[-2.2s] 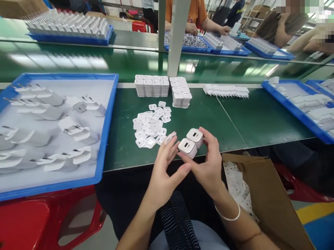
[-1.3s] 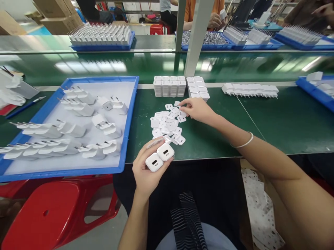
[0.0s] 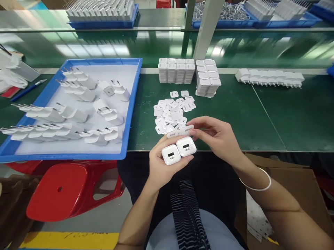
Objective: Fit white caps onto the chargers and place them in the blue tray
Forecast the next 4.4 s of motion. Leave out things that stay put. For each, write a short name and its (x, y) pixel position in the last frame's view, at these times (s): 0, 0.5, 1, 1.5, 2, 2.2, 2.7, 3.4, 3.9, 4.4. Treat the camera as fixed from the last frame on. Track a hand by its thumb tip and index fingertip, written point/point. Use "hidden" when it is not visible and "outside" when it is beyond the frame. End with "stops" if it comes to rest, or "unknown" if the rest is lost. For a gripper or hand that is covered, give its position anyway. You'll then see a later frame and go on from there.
white square cap: (186, 130) (194, 143) (189, 148) (189, 149) (189, 149) (186, 148) (185, 148) hidden hidden (188, 144)
white square cap: hidden hidden hidden hidden hidden (183, 133) (201, 124) (178, 155) stops
left hand: (193, 157)/(188, 139) (187, 151)/(185, 136) (187, 154)/(188, 139) (189, 155)/(189, 140) (189, 155)/(190, 142) (190, 155)/(187, 140) (191, 157)/(187, 142) (190, 153)/(188, 140) stops
right hand: (188, 132)/(187, 129) (197, 144)/(193, 133) (190, 149)/(186, 141) (189, 150)/(186, 143) (189, 153)/(193, 137) (186, 152)/(191, 136) (201, 127)/(204, 127) (180, 157)/(178, 152) (180, 155)/(178, 151) (179, 156)/(187, 143)

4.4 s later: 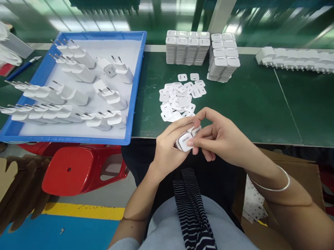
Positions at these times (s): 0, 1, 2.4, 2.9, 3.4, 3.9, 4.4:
pair of white chargers: (188, 138) (185, 136) hidden hidden (116, 43) stops
pair of white chargers: (267, 56) (267, 56) (267, 56) (272, 46) (264, 66) (209, 124) (185, 138)
white square cap: (186, 142) (178, 138) hidden hidden hidden hidden hidden
left hand: (197, 139)/(200, 126) (199, 142)/(198, 124) (157, 17)/(151, 1) (171, 27)/(168, 15) (201, 89)/(214, 46) (235, 137)/(222, 111) (201, 158)/(207, 134)
right hand: (186, 143)/(196, 130) (196, 144)/(200, 124) (214, 120)/(207, 117) (275, 41)/(287, 35) (259, 44)/(270, 43) (205, 140)/(235, 117) (207, 133)/(207, 126)

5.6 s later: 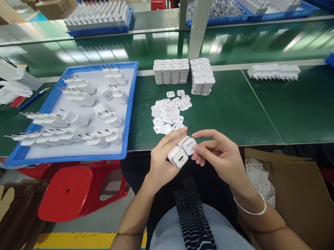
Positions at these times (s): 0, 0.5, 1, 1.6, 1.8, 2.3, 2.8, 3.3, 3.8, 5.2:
pair of white chargers: (183, 151) (184, 153) (177, 155) (175, 157) (175, 155) (183, 144) (183, 145) (184, 145) (184, 145) (49, 150)
white square cap: (190, 145) (190, 147) (183, 151) (178, 152) (184, 152) (191, 136) (190, 137) (191, 139) (192, 142) hidden
white square cap: hidden hidden (181, 139) (184, 140) (193, 133) (187, 152) (184, 152) (185, 152) (179, 150) hidden
left hand: (188, 152)/(190, 135) (188, 153)/(191, 137) (191, 169)/(191, 146) (181, 174)/(195, 149) (192, 166)/(192, 144) (193, 147)/(191, 129) (193, 147)/(192, 129) (192, 147)/(194, 130) (196, 150)/(194, 134) (40, 163)/(52, 158)
right hand: (193, 147)/(192, 140) (189, 147)/(196, 140) (190, 139)/(188, 136) (188, 145)/(186, 130) (197, 138)/(195, 126) (193, 154)/(190, 145) (189, 153)/(186, 145) (187, 153)/(189, 143) (187, 152)/(190, 140) (219, 123)/(216, 118)

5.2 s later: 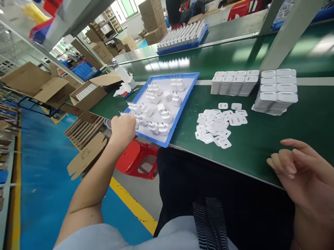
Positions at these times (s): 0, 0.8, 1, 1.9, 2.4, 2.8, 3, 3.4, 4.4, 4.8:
row of white chargers: (135, 116) (135, 116) (135, 116) (131, 121) (133, 121) (137, 128) (142, 128) (142, 130) (139, 129) (139, 129)
left hand: (128, 127)/(132, 127) (159, 117)/(160, 113) (136, 104)/(135, 97) (130, 127)/(136, 118) (132, 128)/(137, 120) (138, 134)/(144, 124) (138, 133)/(144, 124) (138, 135)/(145, 126) (153, 121)/(160, 125) (158, 118)/(160, 125)
right hand: (284, 151)/(280, 143) (277, 147)/(277, 148) (236, 152)/(240, 147) (139, 121)/(137, 117) (143, 125)/(139, 123) (146, 136)/(147, 131) (146, 134)/(152, 123) (157, 140)/(156, 131) (153, 128)/(159, 124) (151, 127)/(164, 129)

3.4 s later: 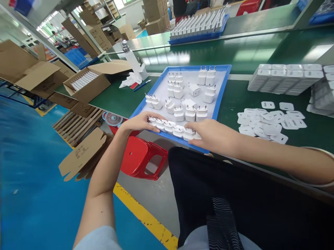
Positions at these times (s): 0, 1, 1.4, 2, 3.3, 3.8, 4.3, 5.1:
white charger: (194, 90) (194, 90) (194, 90) (194, 90) hidden hidden (189, 106) hidden
left hand: (163, 133)/(168, 122) (193, 115)/(193, 121) (196, 112)/(190, 122) (154, 110)/(156, 101) (158, 116)/(163, 109) (155, 111)/(162, 114) unknown
right hand: (190, 139)/(184, 129) (193, 124)/(191, 120) (189, 123)/(196, 127) (164, 114)/(166, 105) (166, 114)/(170, 110) (163, 115)/(172, 116) (189, 109)/(186, 103) (206, 98)/(203, 89)

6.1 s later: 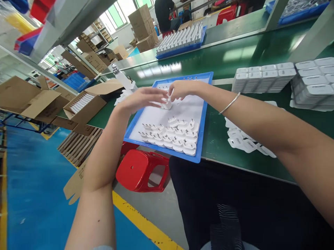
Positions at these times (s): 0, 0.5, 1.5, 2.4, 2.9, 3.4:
pair of white chargers: (192, 87) (192, 87) (192, 87) (192, 87) (190, 85) (180, 102)
left hand: (165, 101)/(169, 97) (162, 98)/(163, 104) (165, 103)/(158, 98) (161, 105)/(162, 104) unknown
right hand: (172, 104)/(169, 99) (165, 113)/(160, 102) (170, 93)/(171, 89) (191, 116)/(185, 113) (195, 92)/(192, 85) (183, 102)/(184, 102)

